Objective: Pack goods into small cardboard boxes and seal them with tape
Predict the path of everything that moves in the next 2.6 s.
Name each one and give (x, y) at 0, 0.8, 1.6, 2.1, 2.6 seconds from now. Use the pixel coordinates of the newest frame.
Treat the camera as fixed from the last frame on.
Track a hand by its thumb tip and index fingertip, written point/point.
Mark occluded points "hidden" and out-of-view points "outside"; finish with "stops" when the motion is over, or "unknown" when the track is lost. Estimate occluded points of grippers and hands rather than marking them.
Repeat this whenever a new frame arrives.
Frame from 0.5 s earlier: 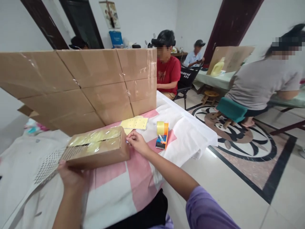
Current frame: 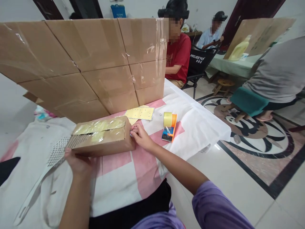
right hand: (130, 132)/(133, 130) (131, 136)/(130, 134) (128, 137)/(136, 146) (129, 134)/(130, 134) (129, 152)/(133, 119)

